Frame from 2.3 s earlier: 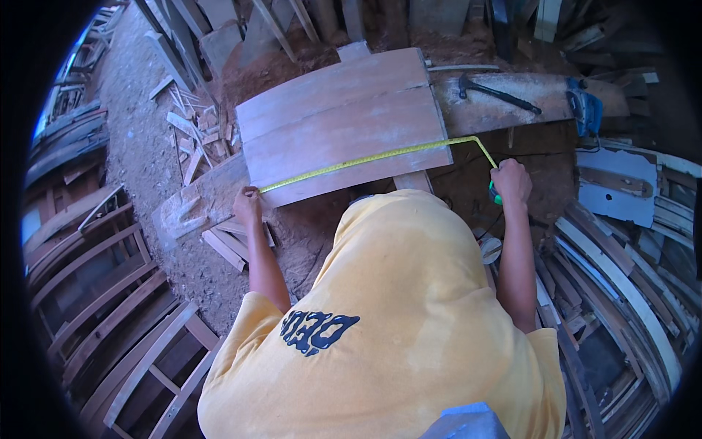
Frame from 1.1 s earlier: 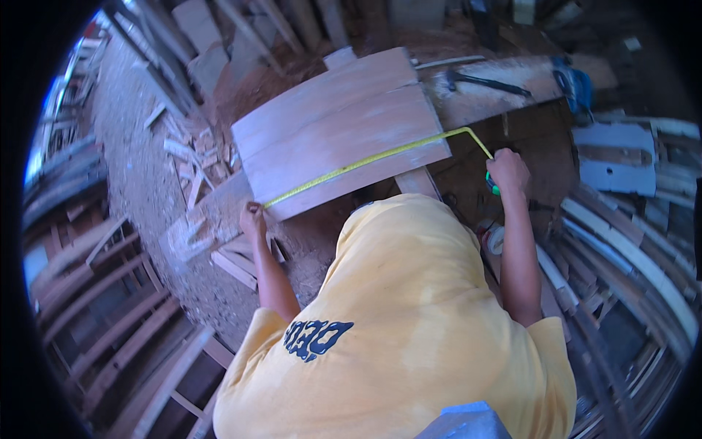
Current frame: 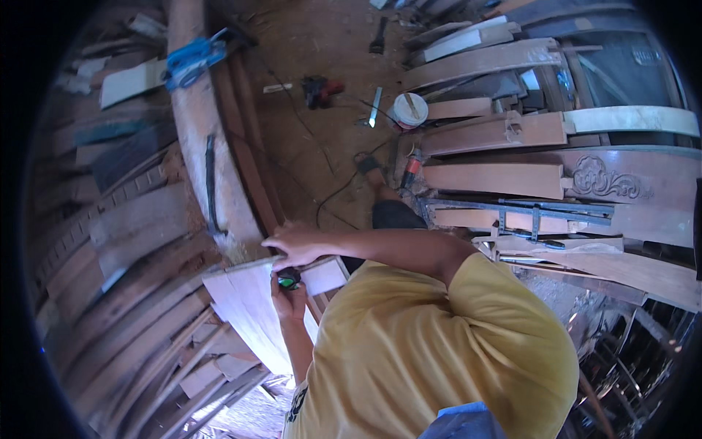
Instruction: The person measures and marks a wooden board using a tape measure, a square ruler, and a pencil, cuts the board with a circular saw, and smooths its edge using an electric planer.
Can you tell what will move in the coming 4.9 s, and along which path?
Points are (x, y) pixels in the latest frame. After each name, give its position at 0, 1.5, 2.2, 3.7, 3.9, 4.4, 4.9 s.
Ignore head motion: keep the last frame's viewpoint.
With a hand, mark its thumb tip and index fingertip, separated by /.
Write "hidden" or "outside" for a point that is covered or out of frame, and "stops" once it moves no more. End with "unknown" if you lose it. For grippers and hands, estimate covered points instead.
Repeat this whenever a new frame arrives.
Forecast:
green and black tape measure: (288, 279) (200, 122) stops
left hand: (265, 276)/(274, 261) (225, 183)/(212, 164) (235, 255)/(213, 255) (275, 277)/(258, 299) (278, 278)/(261, 302) (274, 265)/(262, 291) (252, 282)/(266, 306)
right hand: (280, 262)/(274, 237) (405, 286)/(407, 286) (392, 283)/(393, 280) (459, 162)/(456, 161) (418, 87)/(417, 88) (233, 124)/(227, 123) (197, 164)/(194, 155)

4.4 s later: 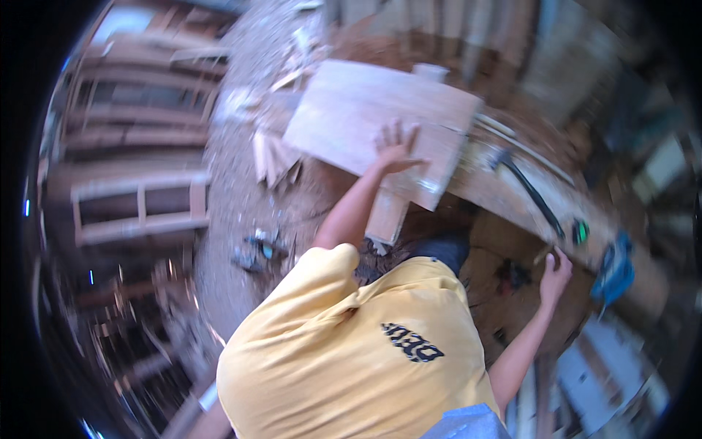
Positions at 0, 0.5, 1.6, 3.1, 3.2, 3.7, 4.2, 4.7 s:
narrow wooden guide board with a raised strip: hidden (281, 146) (281, 146) (281, 146) (281, 146) (266, 159) (247, 175) (276, 118)
left hand: (430, 166)/(416, 125) (432, 133)/(400, 120) (426, 133)/(400, 118) (296, 188)/(300, 190) (293, 176)/(296, 178) (294, 157)/(294, 166) (247, 187)/(253, 194) (264, 134)/(261, 141)
right hand: (552, 257)/(558, 250) (562, 173)/(569, 173) (560, 167)/(564, 167) (269, 112)/(271, 94) (263, 115)/(268, 93) (255, 122)/(265, 94) (251, 139)/(250, 125) (406, 233)/(415, 232)

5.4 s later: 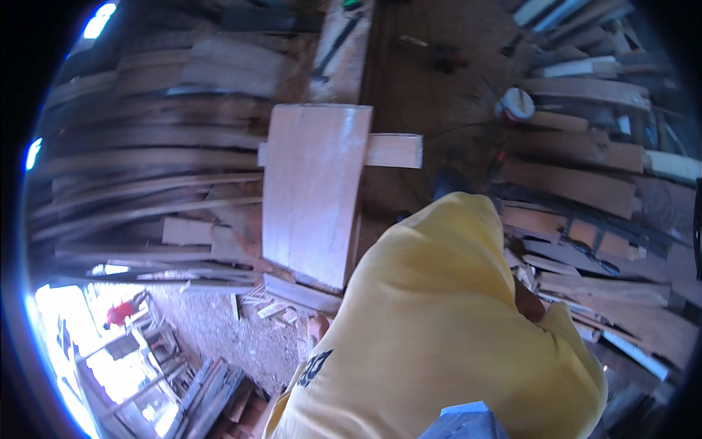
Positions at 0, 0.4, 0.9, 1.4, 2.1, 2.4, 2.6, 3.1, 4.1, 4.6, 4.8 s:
metal square ruler: hidden hidden (486, 97) (488, 90) (388, 65) (361, 78) (350, 93) (333, 104) (328, 106) stops
narrow wooden guide board with a raised strip: (302, 294) (290, 279) stops
left hand: (303, 306)/(302, 317) (315, 240)/(294, 240) (282, 213)/(278, 218) (284, 201)/(271, 214) (317, 183)/(298, 192) (321, 183)/(307, 186) (334, 181)/(309, 175) (385, 161)/(367, 126) (380, 159)/(366, 125) (384, 141)/(355, 119) (371, 128)/(338, 117)
right hand: (496, 256)/(499, 252) (496, 186)/(498, 183) (471, 137)/(473, 137) (471, 115)/(471, 107) (440, 72)/(445, 72) (411, 106)/(424, 93) (396, 132)/(407, 116) (376, 148)/(386, 130) (380, 141)/(389, 126) unknown

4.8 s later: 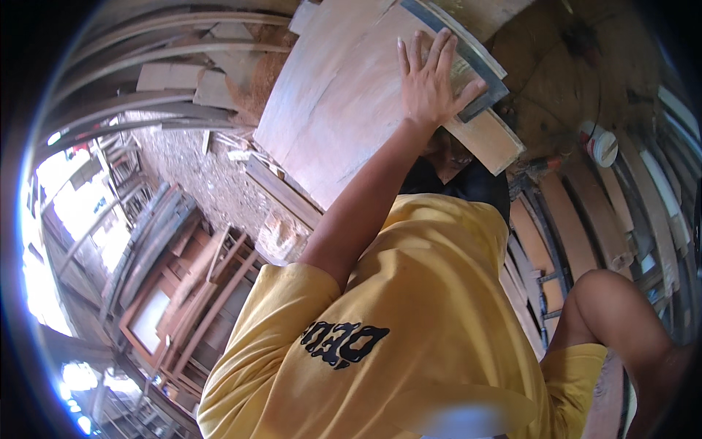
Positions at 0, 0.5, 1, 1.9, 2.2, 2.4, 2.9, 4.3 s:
metal square ruler: (466, 47) (450, 53) (458, 53) (452, 51) (457, 49) (454, 49) (435, 20) outside
black pencil: hidden outside outside (488, 34) (546, 110) (543, 94) (558, 100) (479, 41)
left hand: (484, 87)/(454, 38) (478, 63)/(423, 10) (475, 61)/(420, 10) (470, 66)/(418, 8) (472, 63)/(421, 10) (483, 81)/(453, 35) (452, 103)/(449, 73) outside
right hand: (585, 413)/(603, 405) outside outside (474, 38)/(473, 32) (534, 110)/(529, 104) (529, 91)/(522, 83) (542, 84)/(532, 78) (463, 31)/(465, 22)

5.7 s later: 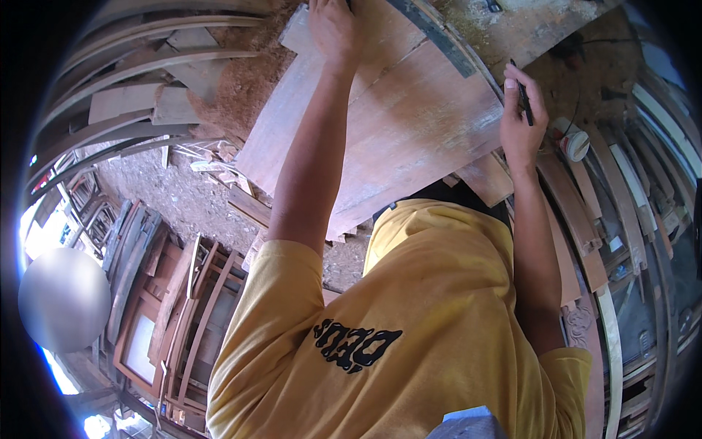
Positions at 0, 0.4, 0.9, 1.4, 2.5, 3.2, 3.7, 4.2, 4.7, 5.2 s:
metal square ruler: (422, 22) (422, 24) (415, 16) (405, 13) (410, 19) (402, 22) (411, 20) (420, 18) (321, 159) (291, 264)
black pencil: (523, 94) (538, 78) (507, 14) outside (490, 58) (453, 12) outside (531, 121) hidden hidden
left hand: outside outside outside outside outside outside outside outside (292, 165)/(302, 165) (320, 255)/(318, 249)
right hand: (511, 82)/(509, 69) (525, 62)/(520, 49) (493, 5)/outside outside (480, 56)/(474, 44) outside outside (530, 117)/(523, 107) unknown

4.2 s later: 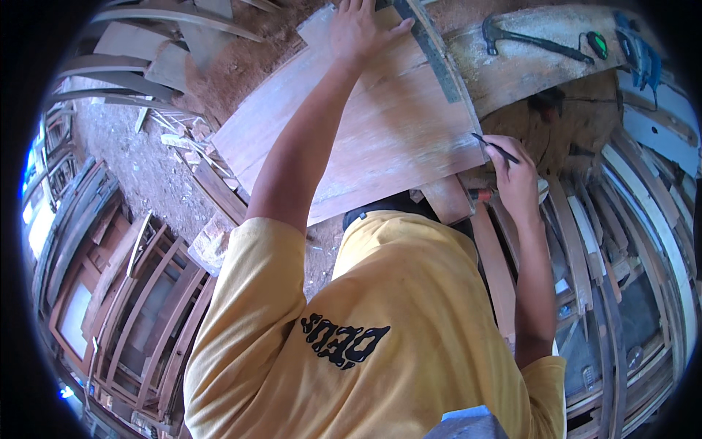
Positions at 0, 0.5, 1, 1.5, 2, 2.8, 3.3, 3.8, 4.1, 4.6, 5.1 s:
metal square ruler: (426, 42) (296, 149) (238, 258) (214, 248) (213, 256) stops
black pencil: (497, 148) (639, 361) hidden hidden hidden hidden hidden hidden hidden hidden hidden
narrow wooden guide board with a raised strip: (222, 191) (222, 191) (222, 191) (222, 191) (241, 193) (248, 174) (413, 101) (418, 95) stops
left hand: (412, 19)/outside (264, 153)/(273, 155) (266, 256)/(266, 249) (242, 243)/(243, 245) (248, 208)/(242, 216) (250, 196)/(251, 195) (397, 125)/(366, 117) (429, 174)/(436, 143) (429, 184)/(423, 129) stops
right hand: (497, 145)/(493, 136) (632, 355)/(653, 341) unknown

